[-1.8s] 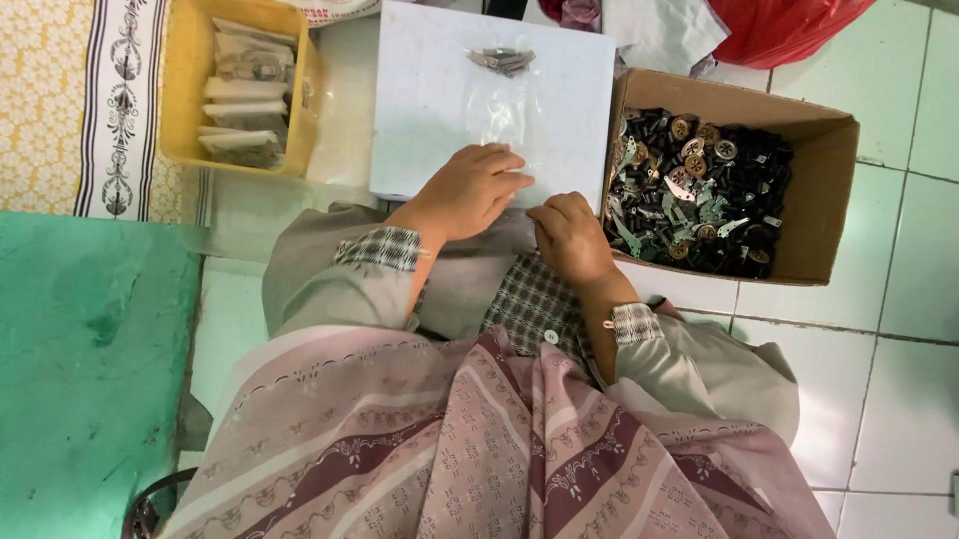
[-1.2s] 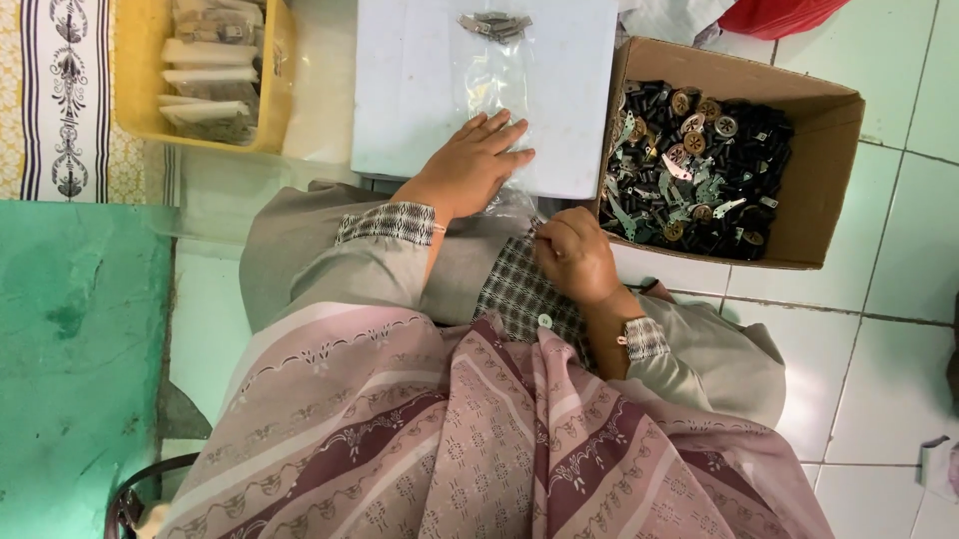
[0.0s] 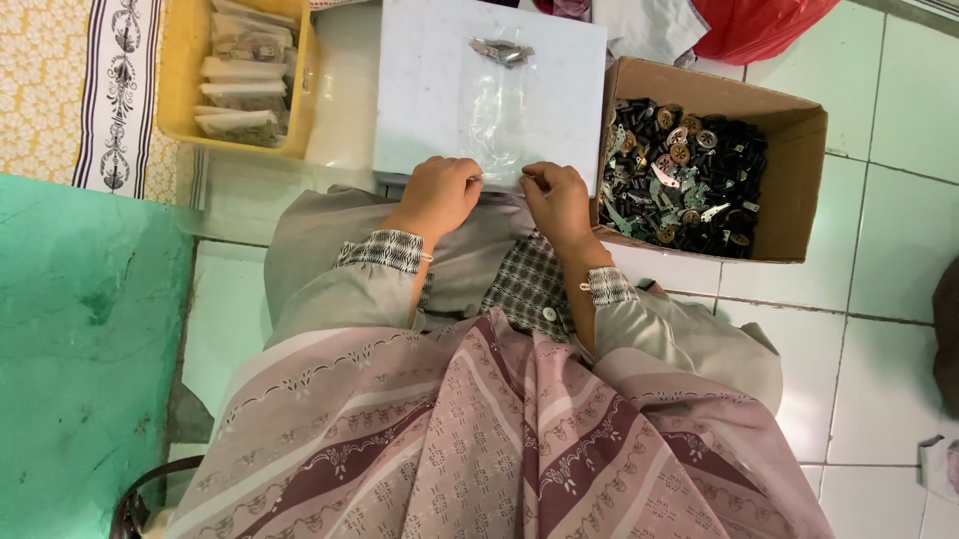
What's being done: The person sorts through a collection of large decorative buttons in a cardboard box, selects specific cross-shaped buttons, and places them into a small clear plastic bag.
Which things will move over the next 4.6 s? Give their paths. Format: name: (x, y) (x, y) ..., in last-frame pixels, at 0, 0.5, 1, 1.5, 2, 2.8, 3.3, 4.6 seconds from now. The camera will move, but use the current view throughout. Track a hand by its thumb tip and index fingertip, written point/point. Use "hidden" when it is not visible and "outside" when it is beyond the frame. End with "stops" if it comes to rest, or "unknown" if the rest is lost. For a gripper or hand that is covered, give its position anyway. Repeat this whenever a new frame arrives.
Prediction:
left hand: (476, 181)/(476, 176) (474, 171)/(473, 157) (486, 105)/(492, 101) (476, 145)/(478, 147) (456, 198)/(471, 185) (472, 172)/(473, 169) (481, 196)/(484, 179) (472, 157)/(480, 144)
right hand: (524, 181)/(525, 170) (522, 174)/(529, 161) (515, 93)/(506, 85) (522, 168)/(508, 163) (516, 213)/(500, 181) (515, 174)/(519, 181) (514, 176)/(522, 182) (518, 164)/(524, 146)

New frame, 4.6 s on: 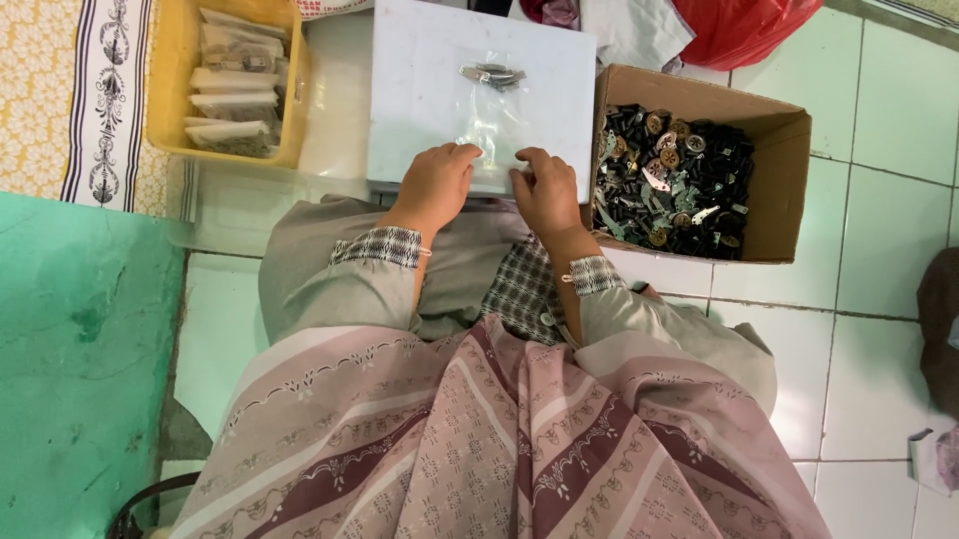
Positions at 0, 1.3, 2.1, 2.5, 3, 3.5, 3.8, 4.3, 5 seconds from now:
clear plastic bag with metal buttons: (493, 117) (494, 128) (492, 145) (492, 154) (490, 158) (493, 165) (490, 162) stops
left hand: (469, 167)/(476, 153) (470, 166)/(477, 155) (479, 176)/(479, 175) (477, 173)/(466, 177) (472, 178)/(472, 177) (448, 165)/(465, 167) (484, 192)/(489, 173) (488, 211)/(496, 168) (476, 212)/(495, 175)
right hand: (515, 173)/(521, 155) (511, 168)/(512, 161) (507, 190)/(505, 184) (509, 191)/(515, 168) (510, 186)/(509, 177) (515, 173)/(516, 161) (515, 178)/(517, 156) (488, 223)/(501, 168) (491, 227)/(502, 172)

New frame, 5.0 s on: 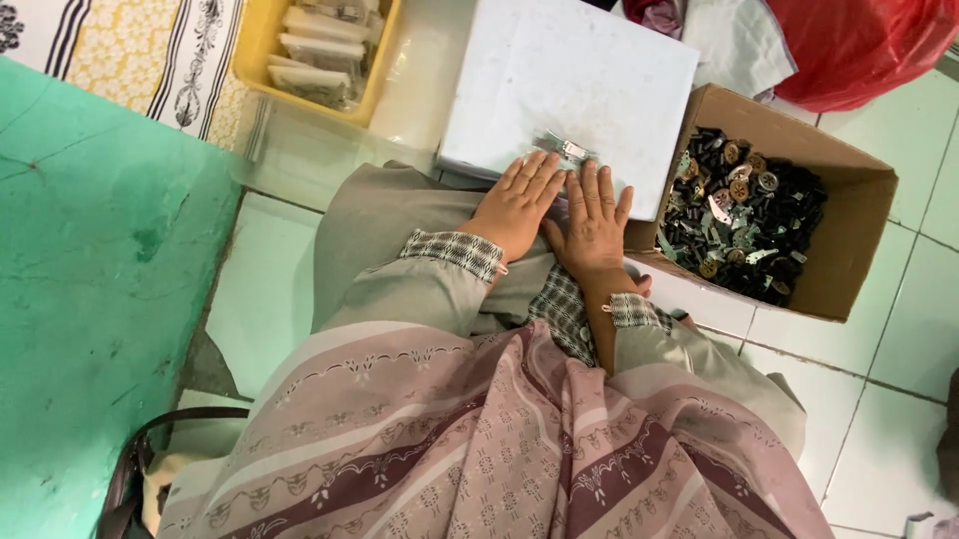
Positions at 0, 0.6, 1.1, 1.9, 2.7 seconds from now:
left hand: (536, 207)/(564, 173) (525, 210)/(557, 173) (522, 219)/(554, 178) (531, 230)/(560, 169) (534, 241)/(564, 170)
right hand: (545, 224)/(571, 171) (540, 222)/(565, 170) (539, 224)/(564, 173) (553, 217)/(573, 171) (635, 261)/(643, 241)

